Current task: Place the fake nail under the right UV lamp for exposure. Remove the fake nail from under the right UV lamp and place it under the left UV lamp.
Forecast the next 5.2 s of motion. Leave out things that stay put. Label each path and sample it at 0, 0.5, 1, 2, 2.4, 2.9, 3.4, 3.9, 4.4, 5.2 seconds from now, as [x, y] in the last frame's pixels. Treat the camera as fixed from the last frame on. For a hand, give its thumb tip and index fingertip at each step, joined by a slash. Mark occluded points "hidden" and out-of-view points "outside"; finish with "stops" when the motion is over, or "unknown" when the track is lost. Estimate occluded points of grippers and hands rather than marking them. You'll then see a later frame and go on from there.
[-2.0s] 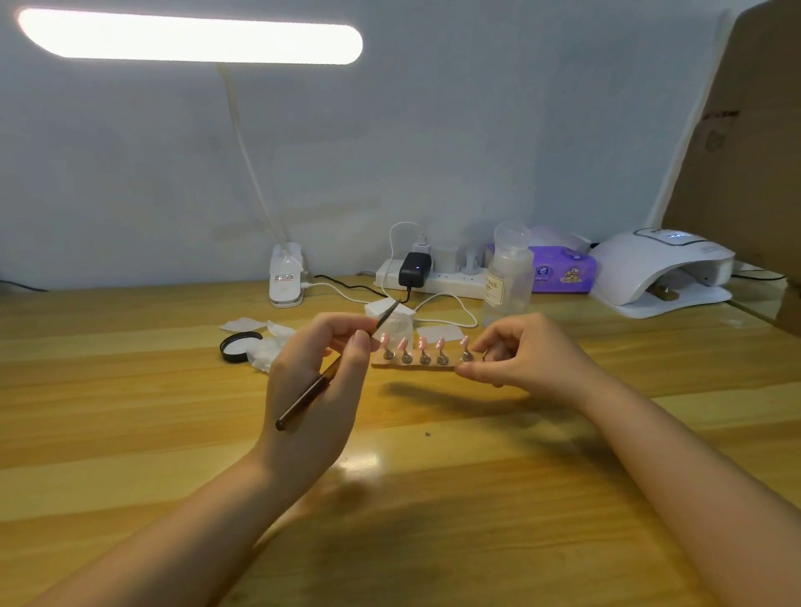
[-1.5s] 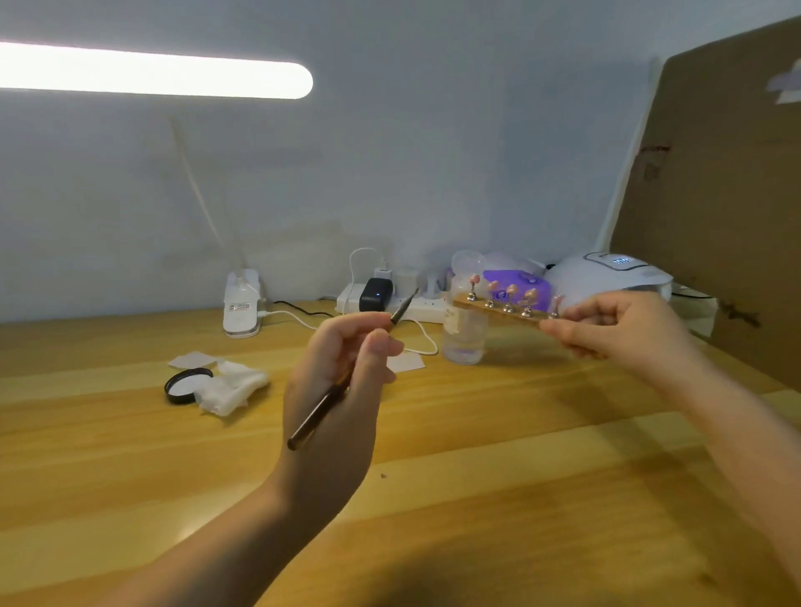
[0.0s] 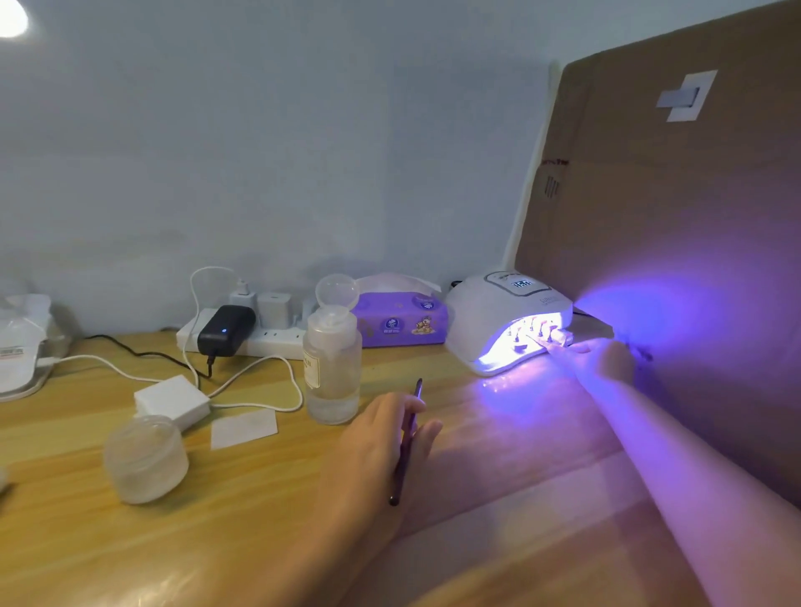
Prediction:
brown-handled nail brush: hidden [403, 437] [402, 438] [376, 432] [74, 543] outside outside outside outside outside

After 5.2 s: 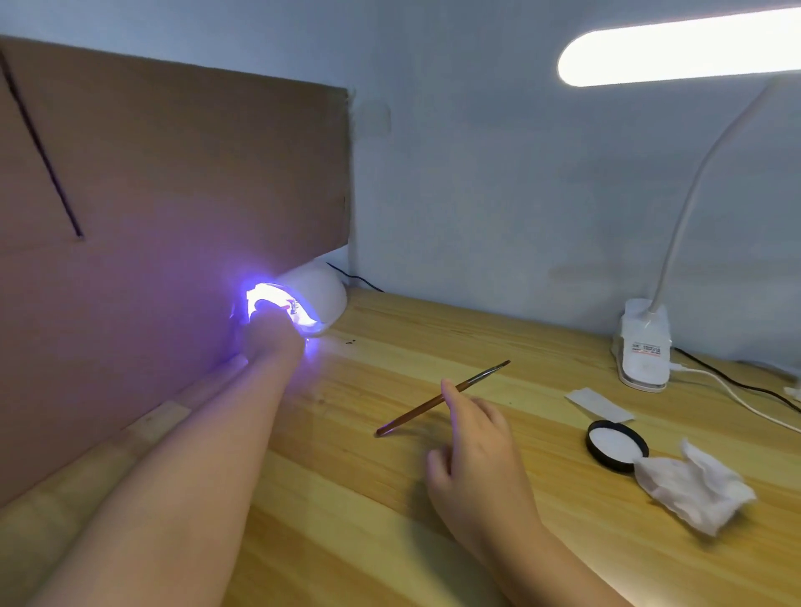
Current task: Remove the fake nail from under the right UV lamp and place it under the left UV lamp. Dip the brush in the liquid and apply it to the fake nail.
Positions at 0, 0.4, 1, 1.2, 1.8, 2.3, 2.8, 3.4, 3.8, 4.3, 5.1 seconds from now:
brown-handled nail brush: [443, 397] [453, 398] [671, 435] outside outside outside outside outside outside outside outside
wooden holder with fake nails: [280, 313] [274, 340] [491, 365] [776, 431] outside outside outside outside outside outside hidden
pink fake nail on metal peg: hidden hidden [521, 309] outside outside outside outside outside outside outside outside
left hand: [280, 326]/[276, 325] [269, 350]/[243, 355] [446, 393]/[416, 352] [674, 450]/[637, 387] outside outside outside outside outside outside outside
right hand: [438, 445]/[440, 371] [455, 435]/[460, 368] [723, 479]/[675, 392] outside outside outside outside outside outside outside outside

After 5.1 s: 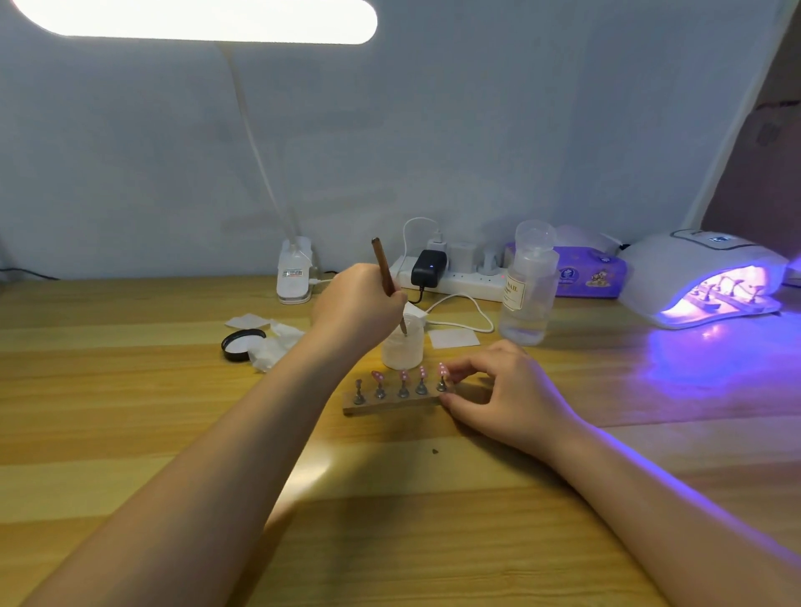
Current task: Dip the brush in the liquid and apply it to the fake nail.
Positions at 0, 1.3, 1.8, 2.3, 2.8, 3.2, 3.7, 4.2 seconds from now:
brown-handled nail brush: [392, 290] [357, 242] [317, 328] [329, 369] [370, 412] [374, 414] [374, 408] [371, 406]
pink fake nail on metal peg: [443, 375] [443, 374] [443, 374] [451, 365] [442, 357] stops
left hand: [403, 284]/[398, 292] [374, 229]/[381, 249] [339, 314]/[358, 310] [359, 349]/[377, 341] [407, 387]/[415, 365] [412, 389]/[420, 372] [408, 388]/[417, 365] [410, 382]/[413, 366]
right hand: [440, 393]/[437, 368] [437, 382]/[438, 379] [435, 380]/[434, 376] [452, 375]/[444, 368] [444, 366]/[436, 354] [446, 365]/[438, 352] [443, 366]/[435, 353] [442, 365]/[433, 358]

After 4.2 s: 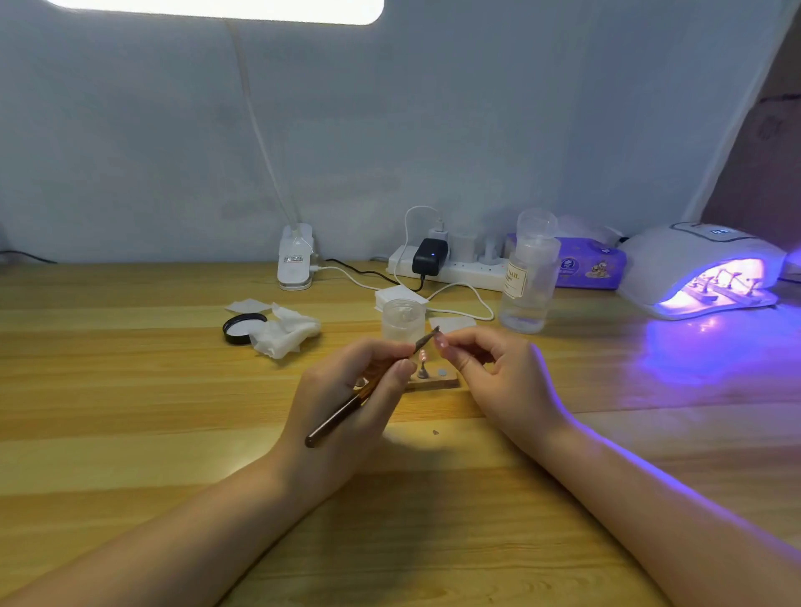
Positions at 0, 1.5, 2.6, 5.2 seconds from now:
left hand: [412, 362]/[415, 347] [409, 369]/[421, 347] [397, 353]/[405, 340] [423, 370]/[429, 354]

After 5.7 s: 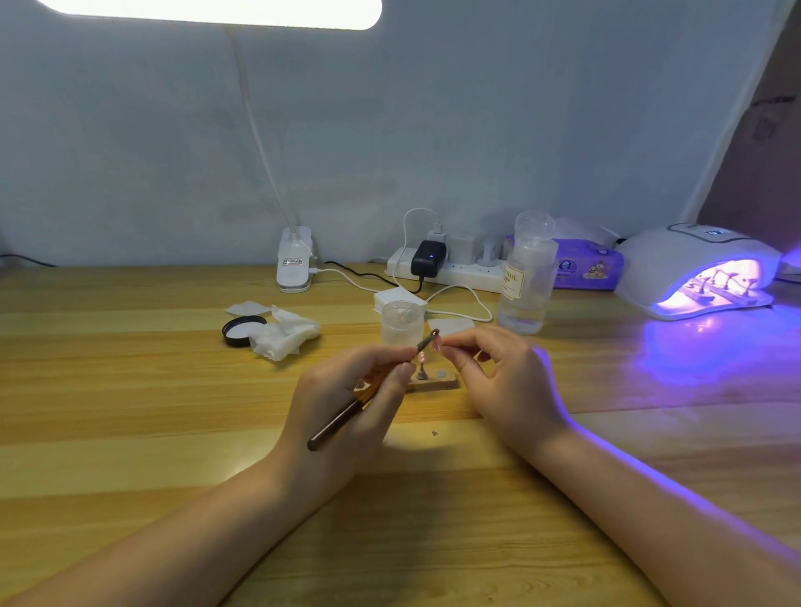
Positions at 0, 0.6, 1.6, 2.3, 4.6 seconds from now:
brown-handled nail brush: [373, 389] [355, 375] [365, 382] [377, 393] [354, 381]
left hand: [411, 366]/[418, 347] [389, 353]/[403, 337] [398, 364]/[410, 340] [412, 368]/[421, 351] [389, 356]/[409, 346]

